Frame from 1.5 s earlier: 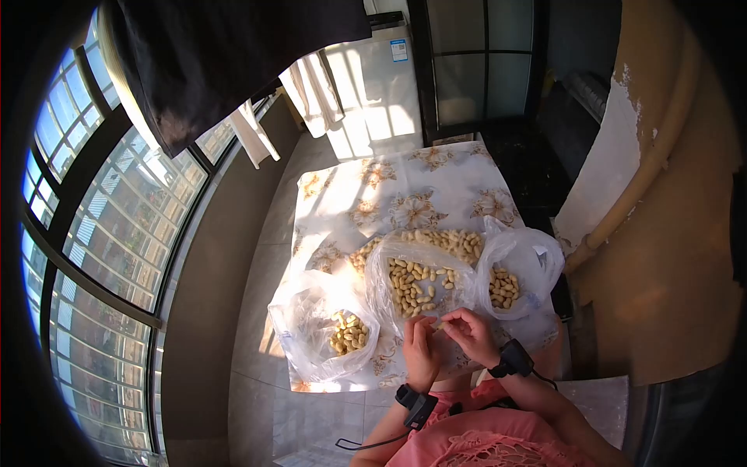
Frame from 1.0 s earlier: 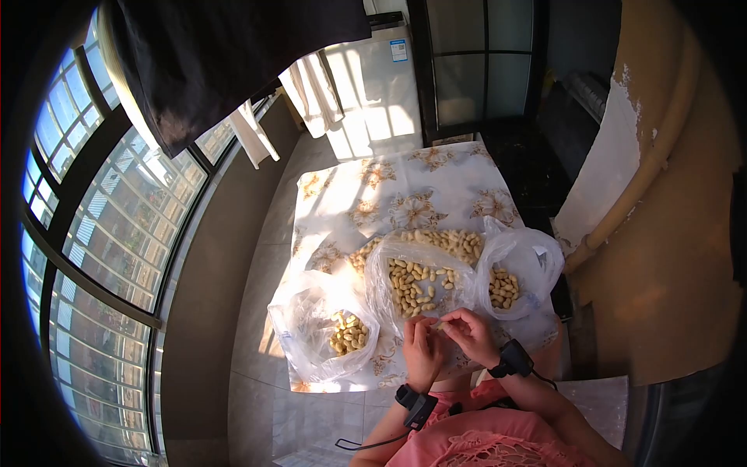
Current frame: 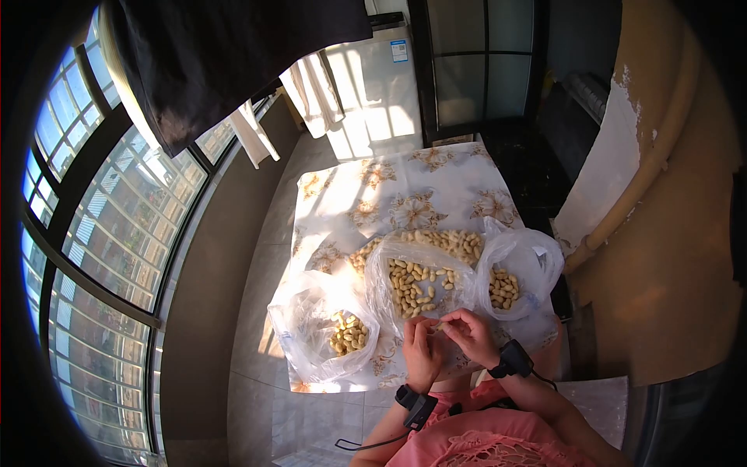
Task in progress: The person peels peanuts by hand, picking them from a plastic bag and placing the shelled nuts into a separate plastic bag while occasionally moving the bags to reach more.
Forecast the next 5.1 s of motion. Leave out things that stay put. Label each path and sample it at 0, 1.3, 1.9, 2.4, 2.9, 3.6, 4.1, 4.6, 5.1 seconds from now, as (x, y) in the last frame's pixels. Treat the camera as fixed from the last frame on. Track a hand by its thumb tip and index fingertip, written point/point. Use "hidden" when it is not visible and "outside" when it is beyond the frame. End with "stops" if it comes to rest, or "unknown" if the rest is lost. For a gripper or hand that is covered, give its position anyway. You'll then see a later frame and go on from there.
left hand: (429, 338)/(435, 323) (428, 338)/(436, 324) (429, 337)/(436, 324) (432, 337)/(435, 323) (429, 337)/(436, 324) (437, 333)/(435, 325) (435, 329)/(434, 324) stops

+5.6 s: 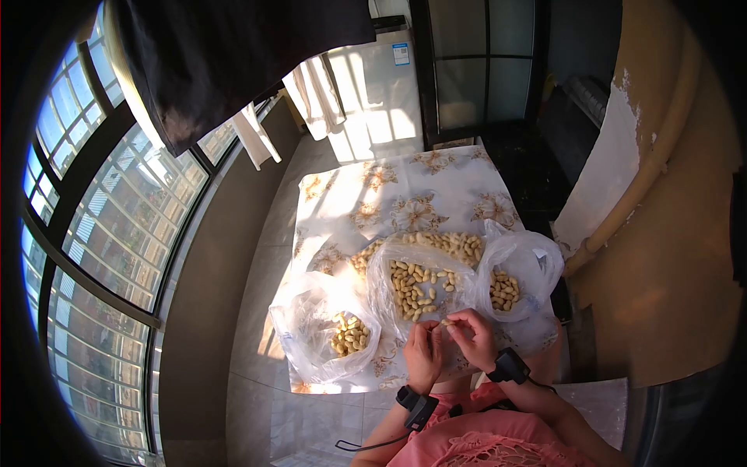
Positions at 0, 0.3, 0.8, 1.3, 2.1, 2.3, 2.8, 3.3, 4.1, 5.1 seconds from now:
peanut in shell: (445, 323) (444, 322) (397, 337) (345, 342) hidden hidden hidden hidden hidden hidden
left hand: (438, 329)/(434, 325) (437, 329)/(435, 326) (443, 339)/(439, 327) (442, 336)/(437, 327) (421, 337)/(422, 322) (433, 340)/(429, 322) (445, 340)/(438, 324) (447, 335)/(443, 325) stops
right hand: (450, 328)/(449, 319) (448, 326)/(449, 319) (401, 342)/(401, 333) (353, 348)/(349, 338) (432, 361)/(427, 351) (432, 359)/(429, 351) (444, 345)/(444, 336) (453, 332)/(452, 324) (451, 331)/(450, 331) (452, 330)/(451, 330)

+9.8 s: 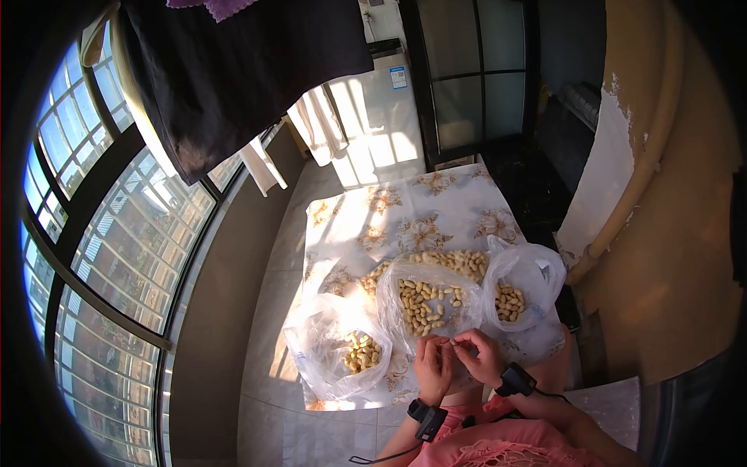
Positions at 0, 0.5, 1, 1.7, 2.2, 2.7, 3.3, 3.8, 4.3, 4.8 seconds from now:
peanut in shell: (452, 342) (452, 342) (461, 340) (520, 302) hidden hidden hidden hidden hidden hidden
peanut in shell: hidden hidden hidden hidden hidden hidden hidden hidden (417, 316) (439, 306)
right hand: (457, 347)/(457, 339) (457, 347)/(458, 339) (462, 345)/(465, 338) (521, 308)/(526, 301) (502, 321)/(502, 317) (425, 311)/(420, 293) (406, 318)/(402, 300) (406, 330)/(410, 316) (412, 319)/(420, 316) (439, 309)/(446, 317)

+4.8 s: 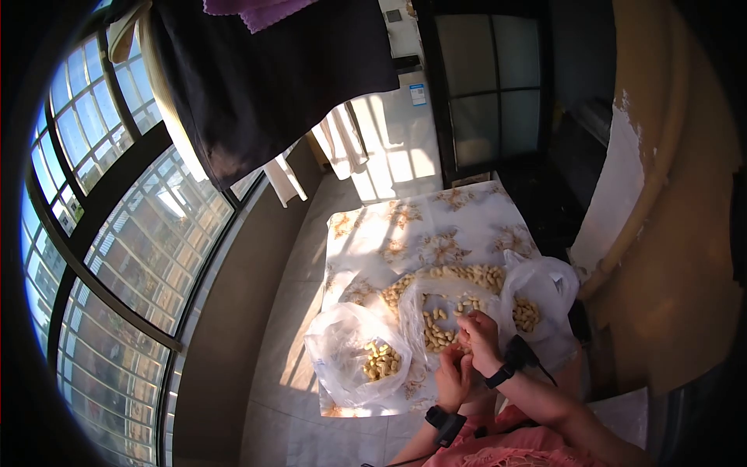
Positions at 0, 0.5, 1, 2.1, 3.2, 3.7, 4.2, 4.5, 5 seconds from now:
peanut in shell: (459, 316) (470, 341) (470, 340) (465, 350) stops
right hand: (459, 319)/(465, 327) (475, 337)/(471, 338) (479, 333)/(474, 336) (470, 349)/(469, 344) (475, 347)/(476, 349) (473, 349)/(468, 345) stops

